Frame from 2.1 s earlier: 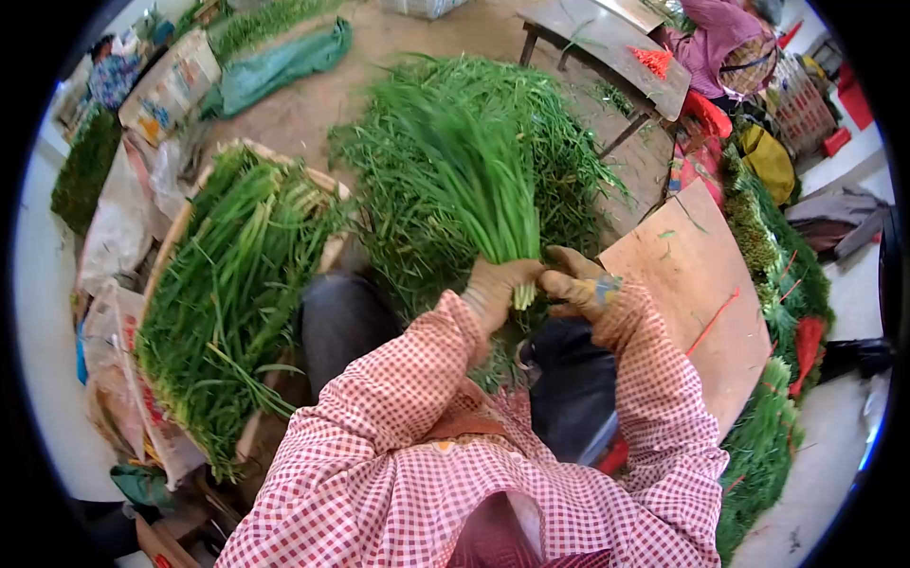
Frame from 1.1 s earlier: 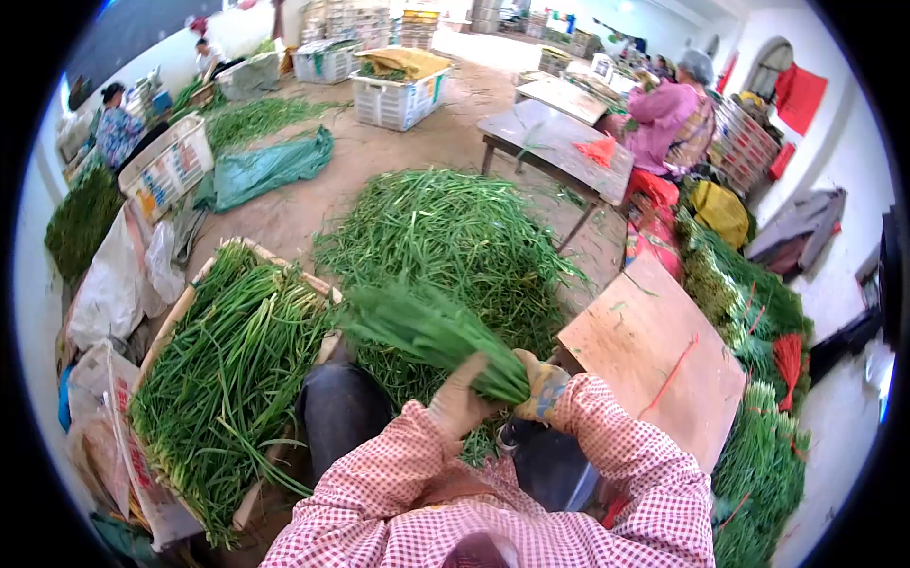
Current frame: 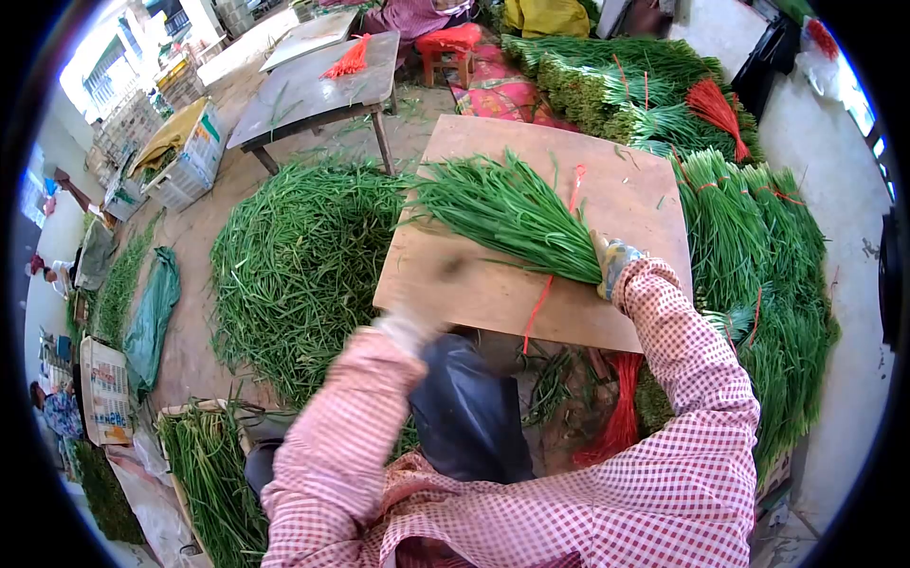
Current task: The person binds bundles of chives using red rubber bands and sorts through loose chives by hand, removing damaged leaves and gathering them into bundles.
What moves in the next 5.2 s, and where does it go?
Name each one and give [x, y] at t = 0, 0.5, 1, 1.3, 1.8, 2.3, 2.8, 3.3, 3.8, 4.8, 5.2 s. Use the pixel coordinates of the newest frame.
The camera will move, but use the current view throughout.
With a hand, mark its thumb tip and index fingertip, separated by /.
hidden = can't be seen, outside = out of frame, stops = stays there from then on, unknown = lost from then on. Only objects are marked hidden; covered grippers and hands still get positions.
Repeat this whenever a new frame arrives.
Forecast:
bunch of trimmed green chives: [515, 220] [511, 218] [501, 219] [507, 208] [517, 216] [490, 228] stops
bunch of pale-stemmed chives: hidden hidden hidden hidden hidden hidden hidden hidden [201, 460] [221, 459] [227, 457]
few long chive stalks: [290, 557] [290, 557] [290, 557] [290, 557] [290, 557] [303, 556] outside [273, 553] [267, 484] [314, 488] [261, 483]
left hand: [472, 270]/[473, 253] [545, 374]/[558, 311] [543, 381]/[557, 312] [554, 376]/[567, 340] [346, 538]/[335, 534] [247, 544]/[250, 550] outside [217, 533]/[210, 531] [226, 473]/[205, 467] [237, 463]/[204, 444] [227, 460]/[214, 444]
right hand: [605, 286]/[599, 231] [605, 279]/[592, 222] [577, 282]/[581, 213] [580, 256]/[583, 205] [525, 173]/[525, 134] [246, 513]/[230, 508] [250, 559]/[219, 564] [237, 533]/[224, 516] [215, 426]/[217, 429] [252, 394]/[252, 410] [198, 414]/[200, 420]

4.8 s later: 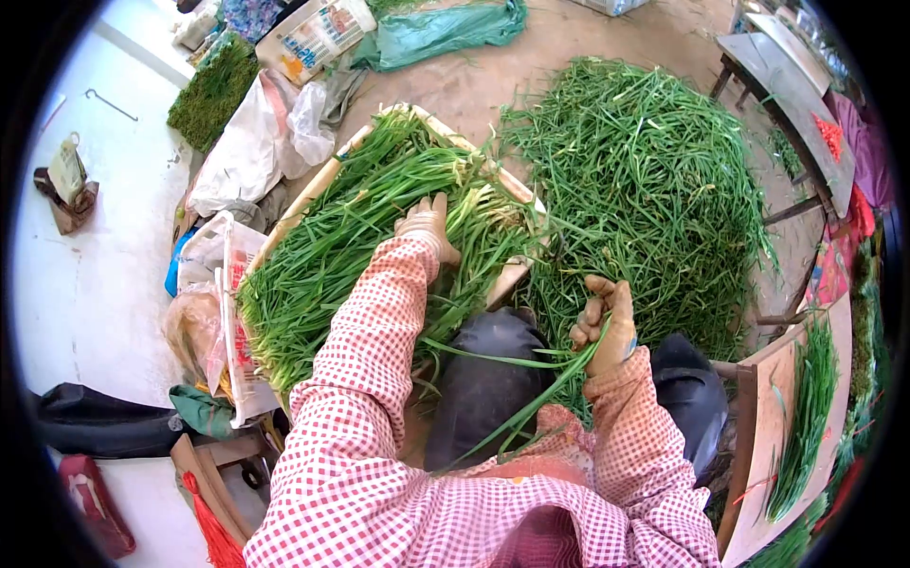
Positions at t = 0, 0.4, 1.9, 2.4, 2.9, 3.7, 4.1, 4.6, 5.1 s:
bunch of pale-stemmed chives: [434, 227] [435, 227] [459, 269] [443, 292] [477, 310] [755, 339] [681, 386] [629, 347] [740, 282]
few long chive stalks: [533, 398] [510, 351] hidden hidden hidden hidden hidden hidden hidden
left hand: [457, 260]/[437, 195] [440, 237]/[438, 203] [484, 269]/[461, 175] [509, 301]/[492, 241] [370, 296]/[351, 256] [628, 465]/[662, 430] [662, 323]/[723, 339] [601, 324]/[676, 293] [700, 413]/[734, 345]
right hand: [629, 282]/[595, 281] [541, 207]/[526, 209] [498, 228]/[508, 193] [507, 240]/[517, 214] [618, 223]/[615, 192] [825, 284]/[850, 264] [570, 540]/[558, 540] [638, 556]/[612, 564] [780, 265]/[700, 259]

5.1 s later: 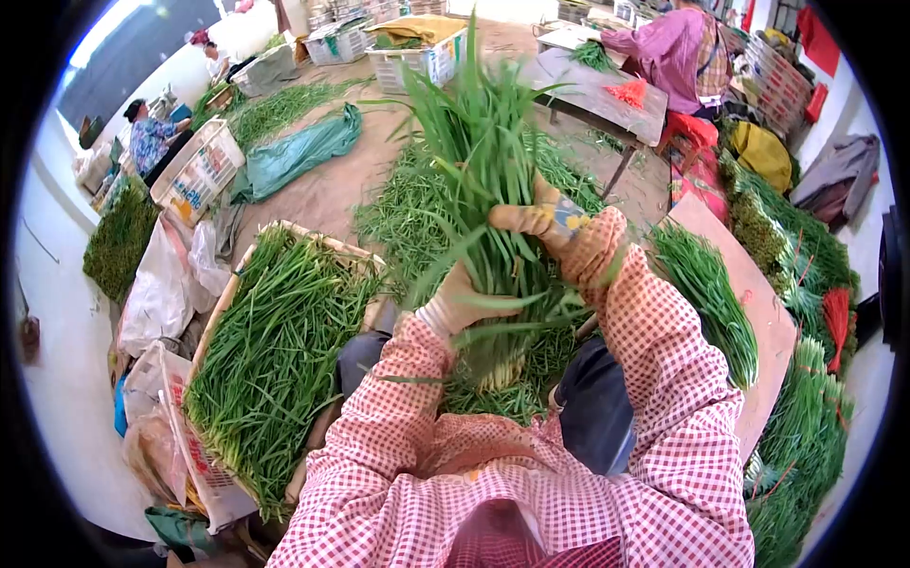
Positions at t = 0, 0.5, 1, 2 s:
bunch of pale-stemmed chives: [493, 220] [501, 273] [517, 293] [453, 369]
left hand: [513, 311]/[512, 258] [521, 306]/[511, 276] [466, 289]/[502, 309] [435, 462]/[449, 414]
right hand: [500, 189]/[467, 227] [497, 294]/[484, 266] [526, 302]/[504, 281] [560, 314]/[505, 301]

